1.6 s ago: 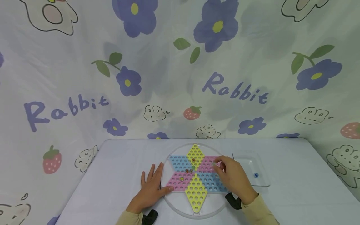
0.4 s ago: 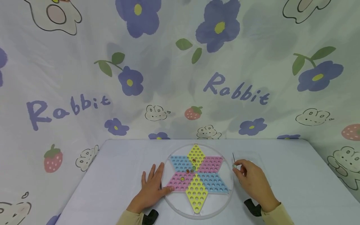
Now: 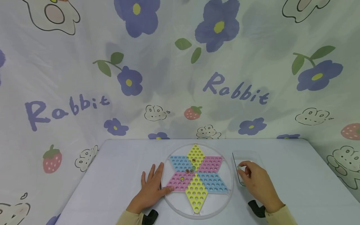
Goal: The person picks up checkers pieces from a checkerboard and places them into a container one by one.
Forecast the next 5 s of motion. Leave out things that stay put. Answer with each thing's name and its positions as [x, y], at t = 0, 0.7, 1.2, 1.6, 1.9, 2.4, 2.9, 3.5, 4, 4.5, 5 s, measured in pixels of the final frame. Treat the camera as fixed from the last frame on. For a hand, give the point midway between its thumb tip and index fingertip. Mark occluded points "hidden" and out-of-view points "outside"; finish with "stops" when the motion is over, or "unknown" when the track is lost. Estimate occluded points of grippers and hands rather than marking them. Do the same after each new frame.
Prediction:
right hand: [233, 170] [236, 174] [236, 173] [231, 169] [224, 169] [214, 169] [203, 171] [193, 171] [186, 172] [180, 173] [176, 176]

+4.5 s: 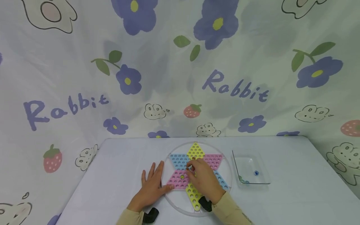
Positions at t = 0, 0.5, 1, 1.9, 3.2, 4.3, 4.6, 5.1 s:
yellow glass marble: [182, 177] [182, 176] [181, 176] [182, 176] [191, 173] [209, 169] [216, 169] [225, 167]
right hand: [180, 171] [176, 175] [175, 178] [175, 179] [185, 175] [203, 171] [209, 172] [220, 170]

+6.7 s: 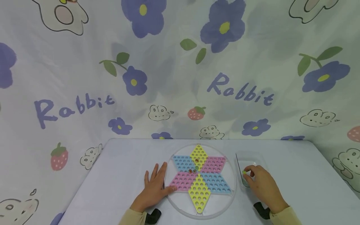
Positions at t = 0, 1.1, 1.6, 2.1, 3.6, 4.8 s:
right hand: [239, 176] [225, 168] [214, 167] [204, 166] [188, 173] [188, 173]

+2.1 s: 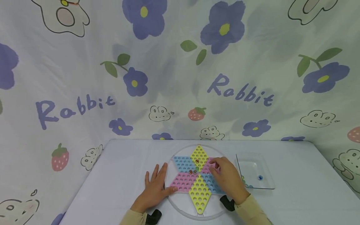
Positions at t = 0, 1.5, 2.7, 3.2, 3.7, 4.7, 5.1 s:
brown glass marble: [195, 172] [195, 171] [195, 171] [197, 169] [203, 167] [223, 167] [231, 166]
right hand: [204, 167] [189, 173] [189, 174] [192, 172] [196, 170] [218, 169] [226, 169]

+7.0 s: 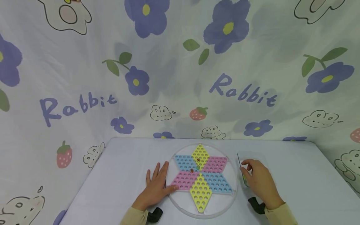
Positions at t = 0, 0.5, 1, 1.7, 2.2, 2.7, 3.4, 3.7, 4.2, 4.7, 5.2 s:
green glass marble: [198, 167] [198, 167] [198, 167] [198, 167] [198, 167] [198, 167] [198, 167] [198, 167] [200, 166] [203, 166] [208, 165]
right hand: [236, 168] [222, 166] [213, 165] [201, 164] [195, 165] [191, 167] [192, 168] [192, 169] [193, 169] [197, 168] [201, 167]

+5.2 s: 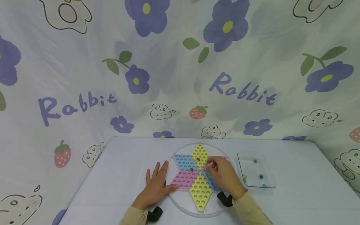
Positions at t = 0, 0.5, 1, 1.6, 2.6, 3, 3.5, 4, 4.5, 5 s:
green glass marble: [208, 165] [214, 164] [221, 163] [232, 162] [244, 164] hidden hidden hidden hidden [246, 173]
right hand: [201, 166] [208, 166] [216, 165] [227, 164] [239, 166] [239, 167] [235, 165] [221, 165] [211, 164] [203, 164]

